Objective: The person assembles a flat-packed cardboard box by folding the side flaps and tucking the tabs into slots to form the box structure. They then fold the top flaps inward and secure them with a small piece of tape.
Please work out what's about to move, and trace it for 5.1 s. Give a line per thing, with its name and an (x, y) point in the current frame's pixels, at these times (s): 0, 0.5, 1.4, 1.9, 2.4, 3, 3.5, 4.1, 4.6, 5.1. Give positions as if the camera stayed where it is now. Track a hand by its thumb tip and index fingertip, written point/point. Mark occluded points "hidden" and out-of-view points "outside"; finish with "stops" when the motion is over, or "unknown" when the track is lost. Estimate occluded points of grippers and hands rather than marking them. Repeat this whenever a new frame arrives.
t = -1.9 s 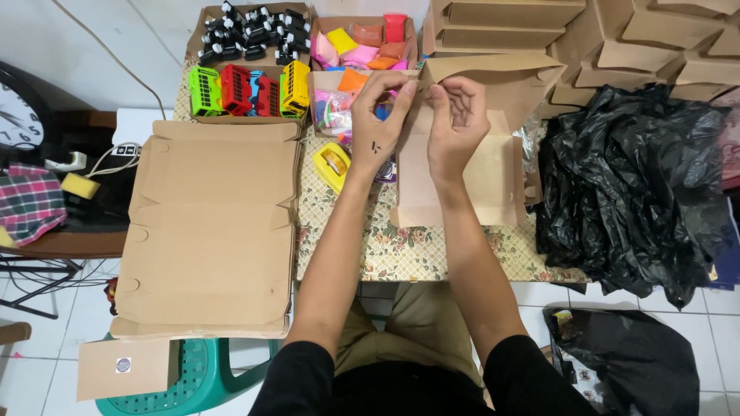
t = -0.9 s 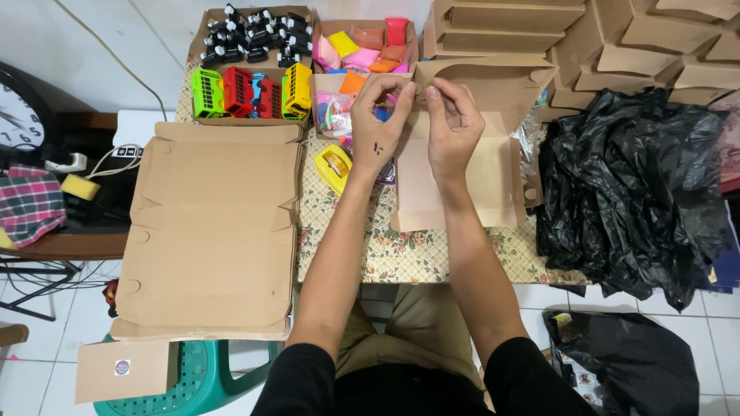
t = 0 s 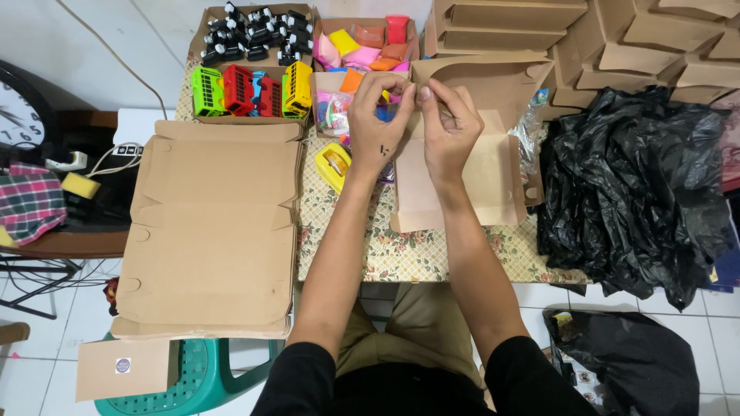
brown cardboard box with hinged lid: (466, 139) (464, 141) (464, 140) (465, 139) (464, 139) (461, 139) (460, 140) (457, 141) (455, 140) (438, 137)
left hand: (412, 91)/(406, 88) (408, 88)/(403, 84) (405, 88)/(404, 83) (405, 91)/(410, 92) (411, 92)/(412, 62) (404, 93)/(410, 65) (400, 91)/(408, 69) (399, 93)/(404, 69) (392, 88)/(403, 78) (371, 81)/(370, 49)
right hand: (422, 94)/(427, 82) (421, 98)/(425, 88) (421, 97)/(426, 86) (418, 99)/(425, 85) (417, 99)/(426, 82) (409, 104)/(413, 88) (405, 106)/(412, 89) (405, 104)/(422, 89) (402, 110)/(407, 103) (429, 97)/(430, 69)

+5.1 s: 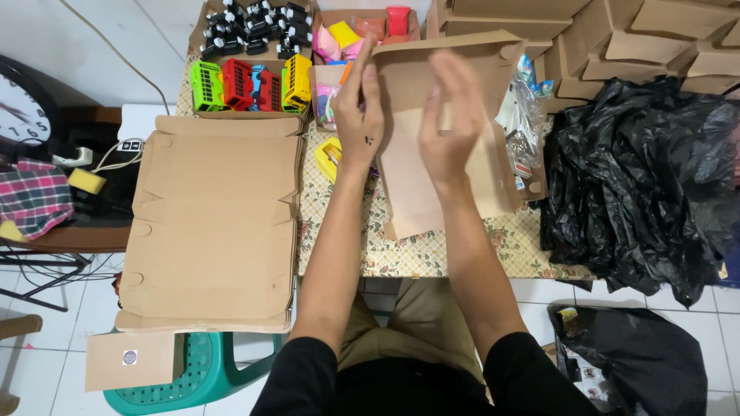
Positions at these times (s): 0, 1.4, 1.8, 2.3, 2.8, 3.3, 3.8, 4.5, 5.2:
brown cardboard box with hinged lid: (442, 129) (399, 116) (446, 64) (417, 45) (394, 76) (423, 94) (371, 120) (385, 131) (396, 126)
left hand: (373, 71)/(371, 38) (313, 64)/(303, 36) (323, 63)/(313, 35) (340, 66)/(294, 50) (289, 66)/(264, 59) (302, 44)/(302, 30) (377, 36)/(396, 8) (462, 34)/(466, 16) (470, 55)/(476, 26)
right hand: (432, 87)/(433, 58) (459, 90)/(453, 110) (531, 75)/(507, 88) (482, 77)/(492, 58) (591, 85)/(563, 33) (552, 79)/(559, 47) (503, 93)/(480, 39) (468, 73)/(472, 52) (490, 70)/(493, 58)

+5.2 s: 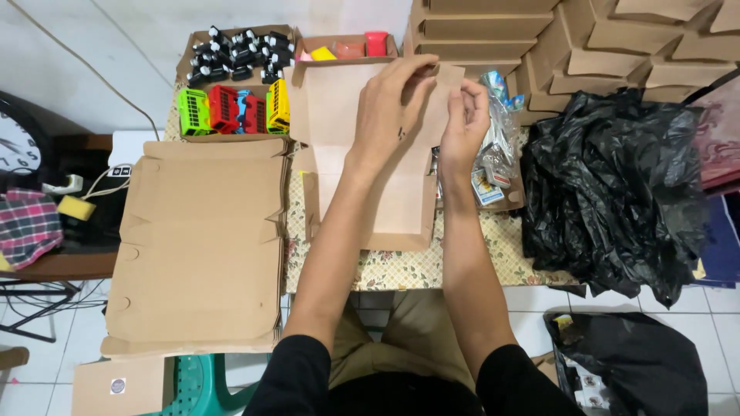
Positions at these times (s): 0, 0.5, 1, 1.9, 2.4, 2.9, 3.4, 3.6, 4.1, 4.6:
brown cardboard box with hinged lid: (370, 150) (365, 141) (359, 147) (357, 150) (349, 150) stops
left hand: (431, 84)/(433, 59) (442, 85)/(437, 74) (420, 94)/(421, 85) (415, 97)/(417, 87) (414, 94)/(417, 81) (416, 95)/(415, 84) (412, 95)/(414, 83) (416, 97)/(415, 84) (414, 97)/(412, 82) (423, 97)/(421, 82)
right hand: (454, 95)/(457, 84) (459, 95)/(455, 82) (441, 93)/(435, 81) (432, 99)/(431, 84) (429, 99)/(428, 89) (425, 102)/(423, 92) (423, 102)/(427, 88) (423, 102)/(425, 89) (424, 104)/(421, 91) (434, 101)/(427, 89)

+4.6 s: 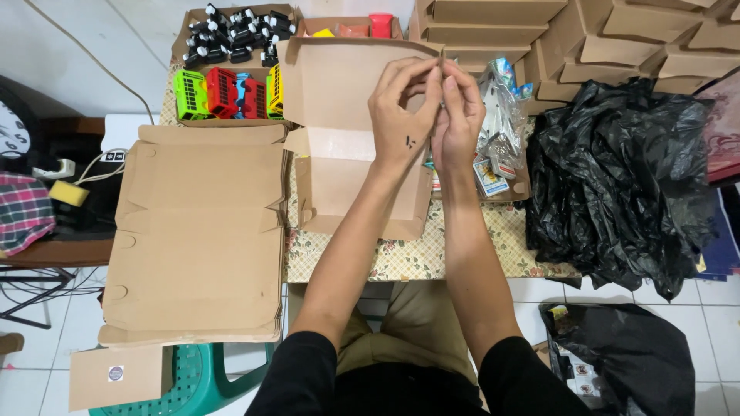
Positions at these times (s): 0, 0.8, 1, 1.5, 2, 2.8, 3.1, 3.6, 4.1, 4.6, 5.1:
brown cardboard box with hinged lid: (362, 136) (359, 138) (357, 138) (370, 131) (380, 128) (392, 124) (389, 129) (338, 106) (327, 123) (377, 116) (395, 130)
left hand: (440, 79)/(439, 62) (438, 84)/(432, 80) (438, 82)/(432, 75) (437, 81)/(446, 69) (368, 51)/(346, 8) (365, 61)/outside (341, 54)/outside (231, 47)/(228, 4) (229, 79)/(230, 56) (289, 63)/(287, 60) (321, 70)/(323, 56)
right hand: (450, 84)/(443, 70) (440, 86)/(452, 65) (440, 87)/(447, 66) (458, 78)/(468, 64) (475, 75)/(475, 67) (486, 73)/(485, 79) (483, 72)/(484, 65) (550, 73)/(543, 39) (404, 119)/(401, 81) (459, 101)/(465, 70) (416, 114)/(412, 81)

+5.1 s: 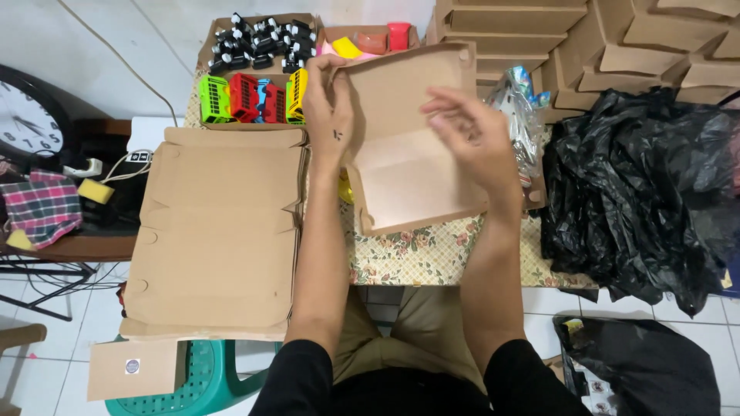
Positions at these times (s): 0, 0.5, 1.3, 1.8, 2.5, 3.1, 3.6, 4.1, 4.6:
brown cardboard box with hinged lid: (410, 136) (424, 138) (446, 125) (451, 125) (448, 125) (448, 125) (449, 126) (454, 127) (455, 128)
left hand: (341, 77)/(343, 63) (362, 89)/(365, 58) (383, 93)/(356, 56) (379, 87)/(370, 71) (381, 90)/(372, 69) (381, 89)/(373, 77) (382, 90)/(376, 79) (387, 93)/(384, 80) (389, 95)/(387, 82)
right hand: (432, 121)/(429, 89) (379, 97)/(374, 55) (384, 96)/(381, 68) (394, 89)/(404, 63) (394, 89)/(409, 76) (394, 92)/(411, 78) (397, 93)/(409, 76) (396, 95)/(413, 79) (399, 96)/(416, 81)

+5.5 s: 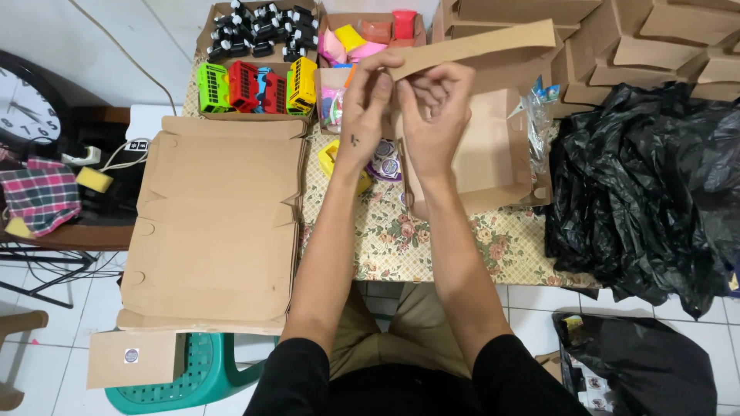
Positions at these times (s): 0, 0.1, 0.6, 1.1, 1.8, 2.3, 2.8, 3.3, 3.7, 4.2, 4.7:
brown cardboard box with hinged lid: (466, 118) (461, 114) (459, 112) (449, 111) (418, 122) (414, 116) (449, 71) (435, 72) (400, 67) (406, 63) (414, 67)
left hand: (388, 77)/(399, 63) (380, 74)/(388, 60) (359, 71)/(367, 53) (390, 80)/(364, 30) (333, 78)/(325, 37) (323, 80)/(317, 36) (365, 78)/(362, 64) (357, 67)/(351, 61) (327, 65)/(324, 56) (344, 74)/(318, 35) (345, 76)/(333, 43)
right hand: (400, 87)/(429, 69) (390, 87)/(398, 84) (371, 99)/(373, 74) (387, 109)/(370, 65) (472, 98)/(489, 63) (479, 89)/(471, 91) (526, 72)/(512, 79) (515, 69)/(498, 68) (450, 94)/(466, 59) (460, 84)/(478, 42) (480, 76)/(489, 49)

